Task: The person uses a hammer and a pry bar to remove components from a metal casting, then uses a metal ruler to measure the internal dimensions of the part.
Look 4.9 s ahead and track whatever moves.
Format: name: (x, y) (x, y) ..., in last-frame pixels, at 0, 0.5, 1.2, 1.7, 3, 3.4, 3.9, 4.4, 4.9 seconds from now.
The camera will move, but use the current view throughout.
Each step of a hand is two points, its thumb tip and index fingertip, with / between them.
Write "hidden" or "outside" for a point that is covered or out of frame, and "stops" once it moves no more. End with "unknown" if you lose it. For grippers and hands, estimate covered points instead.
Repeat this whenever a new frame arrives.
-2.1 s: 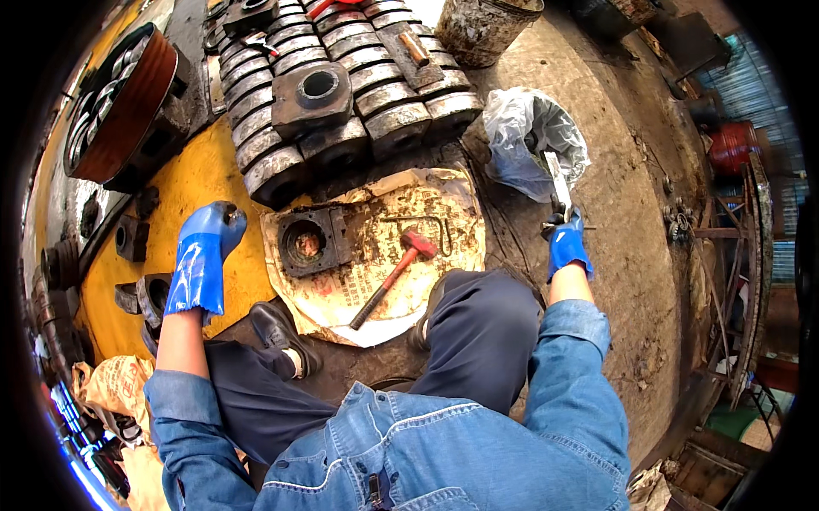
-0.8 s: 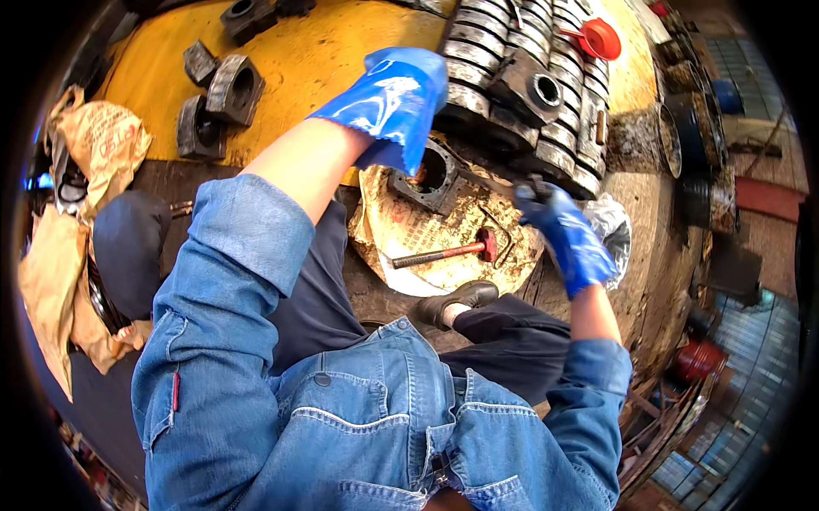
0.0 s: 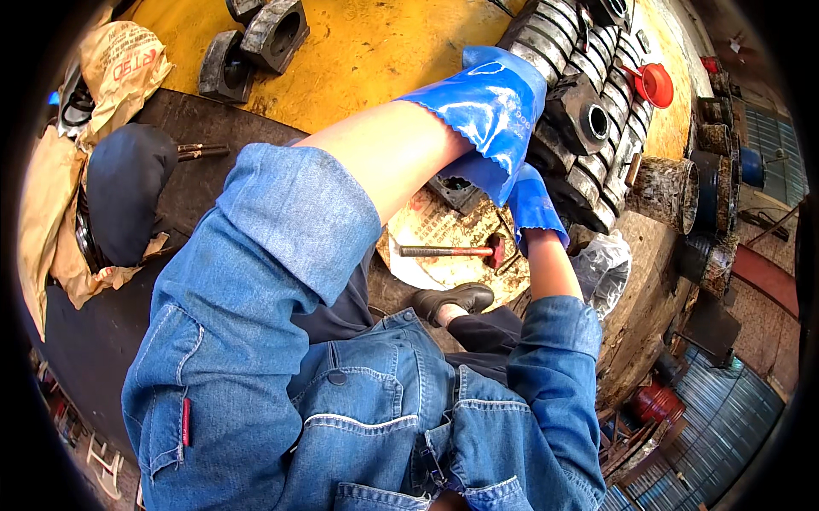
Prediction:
flat metal pry bar with T-handle: hidden hidden (560, 225) (594, 294) (509, 152) (469, 137) (479, 152) (488, 167) (450, 184)
left hand: (485, 110)/(488, 100) (477, 106)/(477, 97) (499, 107)/(484, 93) (490, 107)/(474, 91) (472, 98)/(476, 82) (486, 95)/(476, 82) (500, 97)/(481, 85) (489, 107)/(487, 94) (485, 97)/(470, 84)
right hand: (496, 167)/(502, 169) (495, 170)/(502, 184) (599, 240)/(592, 239) (599, 293)/(596, 295) (487, 176)/(487, 171) (466, 155)/(469, 154) (455, 175)/(454, 173) (492, 187)/(489, 180) (467, 197)/(465, 197)

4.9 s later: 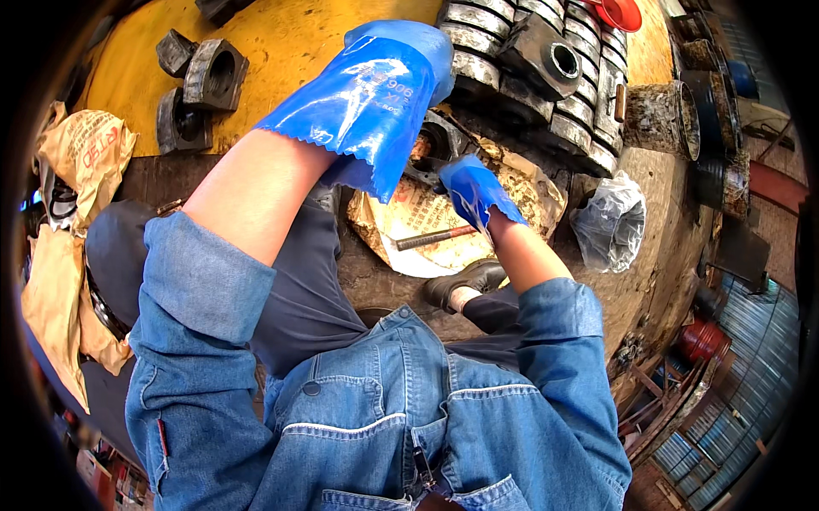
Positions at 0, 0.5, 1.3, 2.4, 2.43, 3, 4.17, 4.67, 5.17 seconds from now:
flat metal pry bar with T-handle: (433, 169) (435, 162) (619, 246) (486, 137) (485, 134) (425, 146) (456, 141) (436, 173) (442, 187)
left hand: (428, 72)/(411, 63) (449, 73)/(432, 62) (428, 76)/(410, 66) (420, 77)/(417, 59) (421, 76)/(417, 58) (417, 70)/(409, 54) (431, 66)/(417, 56) (435, 64)/(418, 55) (451, 70)/(432, 62)
right hand: (452, 178)/(451, 178) (460, 160)/(457, 163) (610, 245)/(606, 249) (468, 159)/(471, 159) (466, 156)/(469, 156) (439, 154)/(433, 144) (465, 156)/(465, 147) (438, 167)/(439, 168) (453, 188)/(451, 192)

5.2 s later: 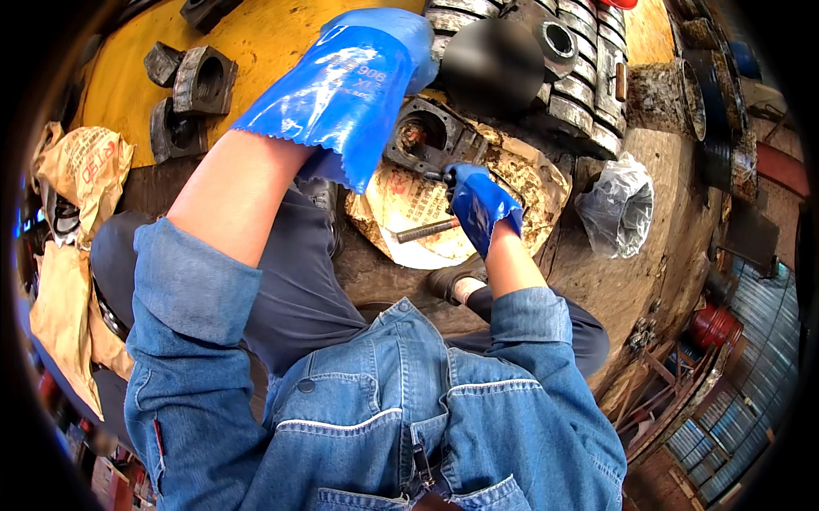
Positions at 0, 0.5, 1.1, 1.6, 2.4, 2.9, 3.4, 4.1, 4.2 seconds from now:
flat metal pry bar with T-handle: (435, 175) (527, 164) (618, 229) (606, 217) (466, 123) (412, 136) (446, 133) (409, 164) (427, 139)
left hand: (424, 54)/(405, 48) (414, 58)/(396, 48) (400, 65)/(382, 53) (403, 59)/(386, 51) (399, 63)/(397, 52) (404, 63)/(400, 54) (400, 69)/(400, 55) (396, 67)/(396, 55) (406, 62)/(392, 53)
right hand: (447, 175)/(445, 180) (558, 191)/(552, 196) (613, 228)/(617, 224) (595, 222)/(590, 224) (453, 142)/(454, 144) (431, 151)/(429, 144) (456, 151)/(450, 137) (430, 169)/(423, 166) (442, 160)/(441, 153)

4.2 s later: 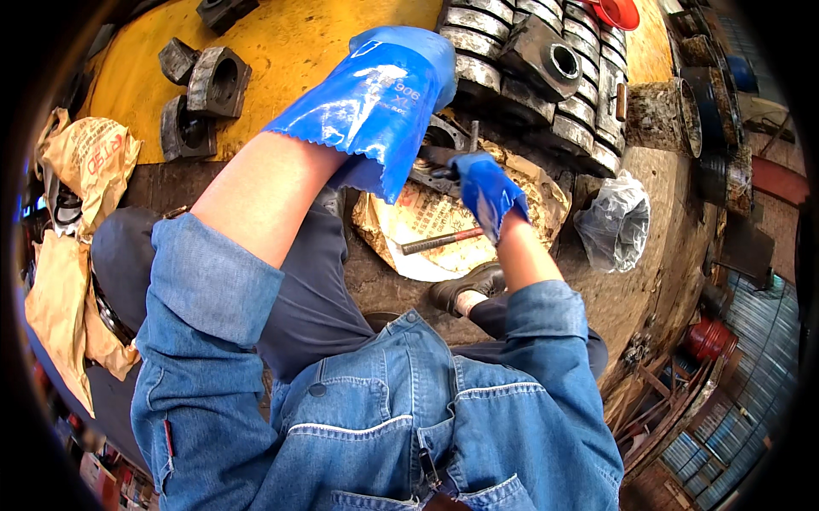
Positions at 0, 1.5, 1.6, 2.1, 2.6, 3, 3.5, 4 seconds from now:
flat metal pry bar with T-handle: (442, 156) (429, 187) (452, 188) (607, 234) (621, 251) (608, 229) (559, 232) (481, 215)
left hand: (434, 80)/(420, 71) (474, 111)/(462, 101) (478, 115)/(465, 104) (445, 85)/(426, 76) (443, 92)/(428, 82) (430, 89)/(416, 77) (442, 88)/(423, 77) (406, 121)/(390, 112)
right hand: (455, 178)/(454, 171) (439, 164)/(426, 167) (476, 174)/(460, 174) (608, 251)/(604, 263) (609, 242)/(608, 249) (586, 234)/(592, 238) (546, 228)/(553, 224) (454, 244)/(467, 224)

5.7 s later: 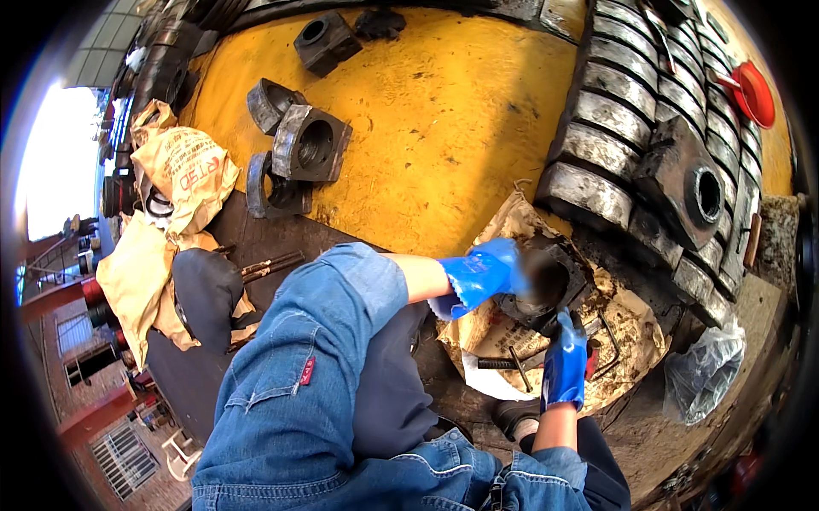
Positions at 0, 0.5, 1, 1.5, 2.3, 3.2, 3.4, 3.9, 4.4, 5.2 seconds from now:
square metal casting with wide bore: (544, 281) (404, 108) (320, 63) (313, 62) stops
left hand: (523, 280)/(512, 264) (375, 97)/(355, 88) (305, 35)/(291, 37) (624, 330)/(629, 302) (572, 281)/(549, 248) (624, 352)/(601, 280) (621, 343)/(599, 277) (605, 330)/(583, 275) (567, 342)/(564, 301) (563, 314)/(551, 283)
right hand: (562, 315)/(561, 307) (449, 150)/(436, 148) (568, 337)/(546, 324) (642, 457)/(640, 395) (725, 443)/(737, 413) (702, 508)/(730, 462) outside/(723, 470) (687, 508)/(713, 476) (711, 304)/(713, 276) (694, 233)/(688, 215)

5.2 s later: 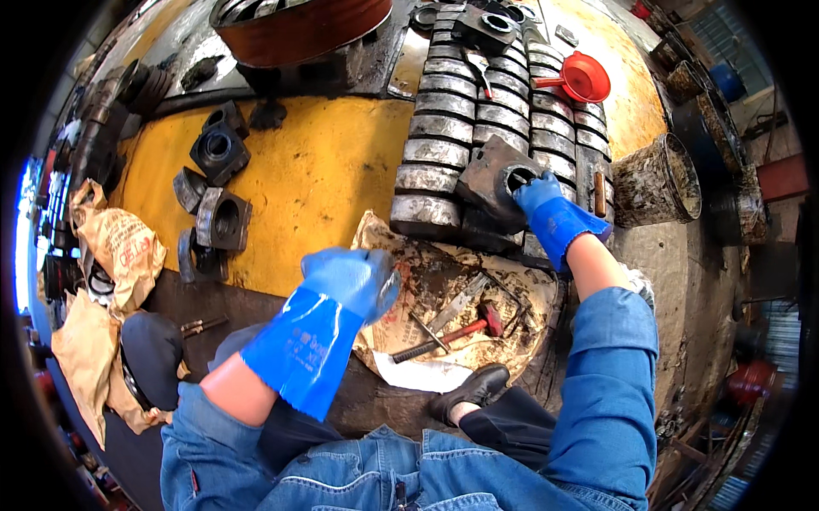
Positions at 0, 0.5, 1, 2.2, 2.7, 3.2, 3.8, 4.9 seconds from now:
flat metal pry bar with T-handle: (453, 308) (453, 308) (453, 308) (453, 308) (457, 314) (439, 331) (420, 278) (433, 269)
square metal casting with raised collar: (502, 180) (472, 287) (403, 313) (410, 277) stops
red hammer with black grip: (453, 336) (453, 336) (453, 336) (453, 336) (453, 336) (453, 336) (449, 331) (537, 359)
left hand: (390, 280)/(379, 265) (363, 254)/(351, 246) (342, 259)/(329, 244) (378, 283)/(369, 269) (369, 293)/(374, 264) (379, 315)/(392, 293) (361, 280)/(366, 274) (385, 269)/(395, 258)
right hand: (527, 209)/(519, 198) (480, 285)/(502, 279) (421, 278)/(404, 301) (444, 344)/(457, 339) (452, 343)/(457, 338) (459, 327)/(451, 315) (437, 328)/(436, 335) (501, 382)/(485, 371)

